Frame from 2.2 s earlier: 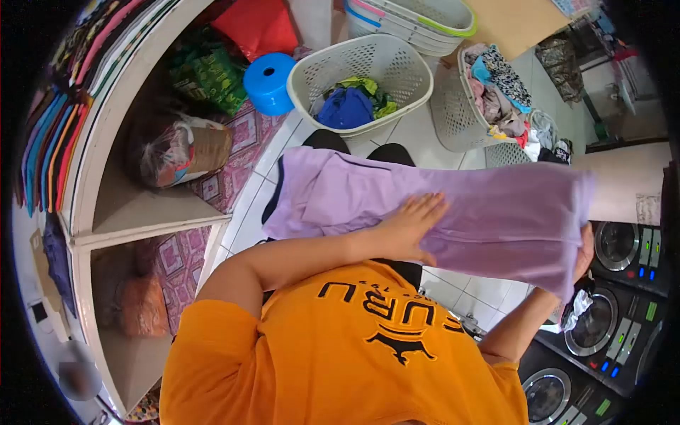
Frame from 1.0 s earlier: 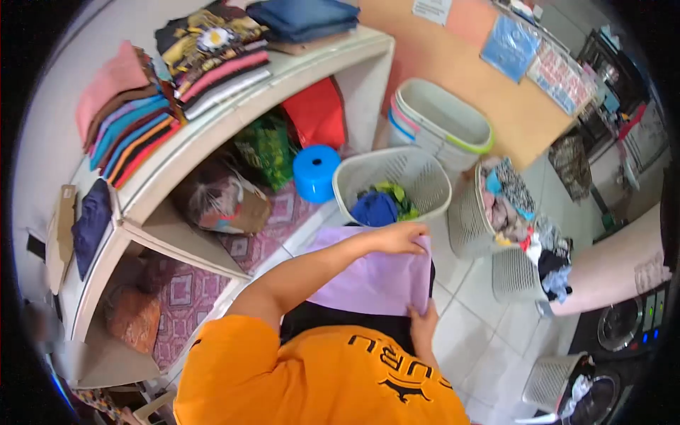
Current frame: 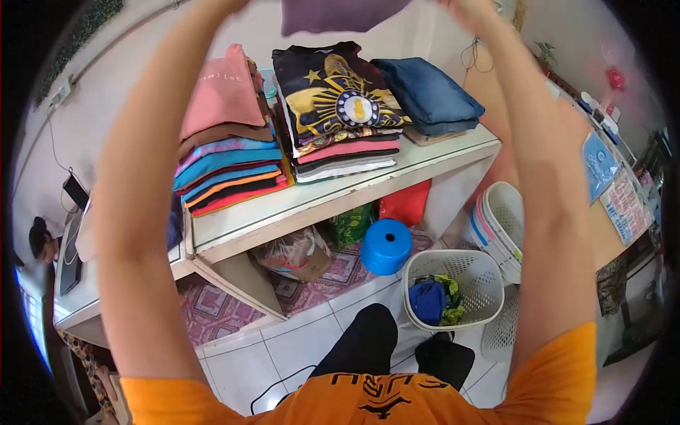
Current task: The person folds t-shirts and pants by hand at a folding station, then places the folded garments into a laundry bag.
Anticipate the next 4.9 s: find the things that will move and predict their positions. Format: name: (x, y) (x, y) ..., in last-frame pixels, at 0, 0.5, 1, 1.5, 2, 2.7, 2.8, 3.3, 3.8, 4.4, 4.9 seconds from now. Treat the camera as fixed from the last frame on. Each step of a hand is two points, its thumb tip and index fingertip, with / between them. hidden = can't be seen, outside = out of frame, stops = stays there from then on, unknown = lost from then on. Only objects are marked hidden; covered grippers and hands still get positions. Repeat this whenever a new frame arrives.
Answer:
lavender t-shirt: (384, 145) (326, 87) (368, 89) (400, 132) stops
blue polo shirt: (427, 301) (427, 301) (427, 301) (427, 301) (437, 301) (515, 264) (493, 266) (527, 292) (477, 346) (455, 361) (446, 364)

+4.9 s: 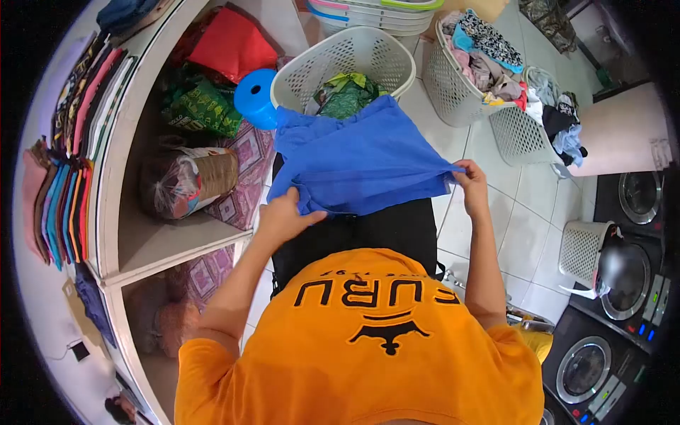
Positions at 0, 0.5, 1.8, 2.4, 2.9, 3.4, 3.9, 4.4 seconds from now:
blue polo shirt: (361, 159) (350, 152) outside hidden (371, 127) (354, 194) (349, 192) (293, 63)
left hand: (311, 210)/(292, 202) (246, 173)/(249, 163) unknown
right hand: (451, 174)/(451, 168) (467, 129)/(467, 126) unknown

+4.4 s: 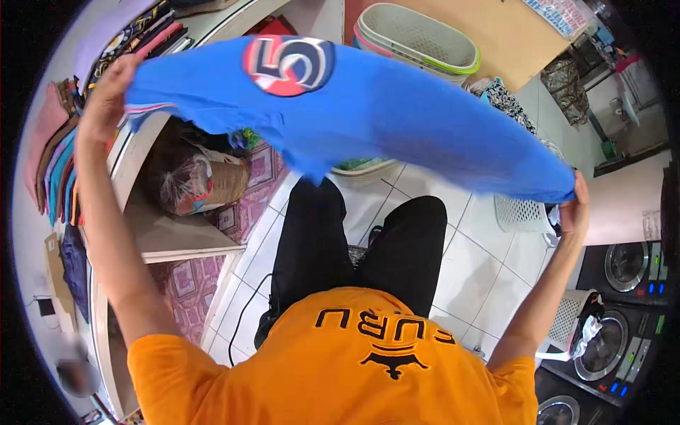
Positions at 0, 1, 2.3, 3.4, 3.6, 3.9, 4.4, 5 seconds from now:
blue polo shirt: (361, 112) (366, 234) (336, 230) (333, 233) (334, 236) (338, 227) (355, 229) (361, 219)
left hand: (134, 68)/(143, 65) (213, 251)/(212, 249) (247, 186)/(247, 189) (281, 185)/(280, 184) (278, 195)/(275, 191) (264, 236)/(267, 230) (299, 166)/(288, 159) (277, 135)/(274, 134)
right hand: (577, 183)/(571, 172) (489, 292)/(495, 293) (330, 212)/(340, 212) (325, 205)/(330, 202) (328, 213)/(330, 207) (338, 248)/(329, 240) (447, 188)/(440, 193) (458, 192)/(455, 188)

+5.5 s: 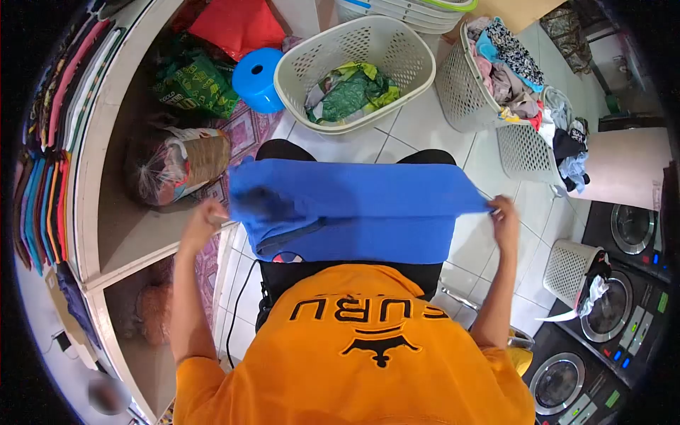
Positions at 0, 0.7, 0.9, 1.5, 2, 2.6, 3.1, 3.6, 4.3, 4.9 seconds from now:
blue polo shirt: (356, 210) (393, 215) (422, 233) (316, 211) (346, 215) (425, 182) (363, 205) (362, 205) (353, 205) (356, 202)
left hand: (211, 216)/(214, 200) (386, 254)/(386, 203) (427, 275)/(440, 215) (238, 179)/(259, 179) (414, 182)/(420, 160) (260, 128)/(274, 118) (300, 191)/(296, 173) (300, 189)/(297, 173) (322, 188)/(309, 165) (278, 176)/(280, 156)
right hand: (493, 214)/(491, 200) (533, 223)/(522, 214) (598, 252)/(582, 231) (338, 219)/(342, 182) (403, 244)/(423, 228) (328, 309)/(308, 298) (426, 146)/(421, 144) (423, 176)/(417, 159) (366, 192)/(374, 166) (280, 285)/(273, 262)

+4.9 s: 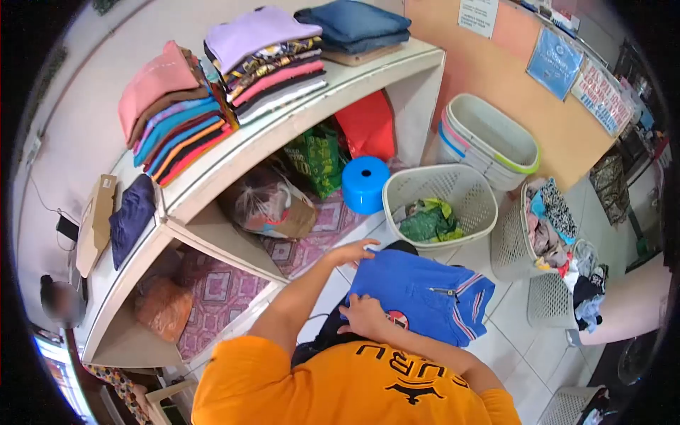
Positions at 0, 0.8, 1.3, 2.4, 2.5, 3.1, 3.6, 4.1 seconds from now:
blue polo shirt: (420, 295) (443, 115) outside hidden hidden (259, 37) stops
green and yellow laundry bag: (427, 221) (427, 221) (427, 221) (441, 212) (432, 226) (423, 216) (342, 210) (371, 180)
white perforated laundry basket: (440, 206) (440, 206) (440, 206) (438, 211) (442, 206) (447, 226) (540, 206) (545, 93)
left hand: (374, 255)/(379, 244) outside outside (444, 211)/(437, 213) (441, 213)/(440, 218) (388, 168)/(396, 176) (310, 156)/(318, 170) (347, 132)/(349, 142)
right hand: (343, 330)/(346, 311) outside outside (491, 211)/(497, 208) (492, 211)/(496, 208) (494, 239)/(494, 236) (603, 269)/(602, 261) (600, 157)/(598, 155)

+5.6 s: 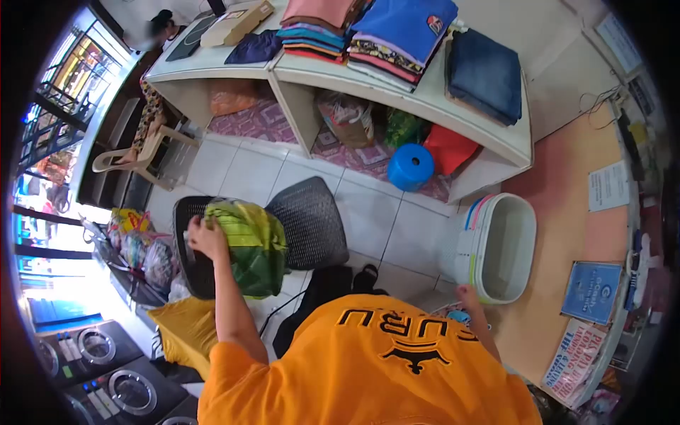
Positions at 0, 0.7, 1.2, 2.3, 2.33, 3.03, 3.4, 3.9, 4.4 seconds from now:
green and yellow laundry bag: (250, 246) (258, 160) (342, 161) (379, 174) (376, 174) (308, 143) (322, 115) (330, 124) (345, 191)
left hand: (212, 219)/(203, 218) (225, 154)/(216, 156) (365, 218)/(365, 216) (358, 156)/(355, 159) (361, 156)/(357, 158) (345, 154)/(340, 143) (300, 137)/(306, 133) (236, 157)/(237, 146) (264, 195)/(265, 189)
right hand: (455, 292)/(455, 289) (404, 255)/(403, 255) (383, 172)/(388, 168) (435, 212)/(431, 197) (431, 197)/(429, 181) (377, 169)/(372, 167) (320, 130)/(315, 124) (343, 134)/(339, 124) (368, 232)/(368, 225)

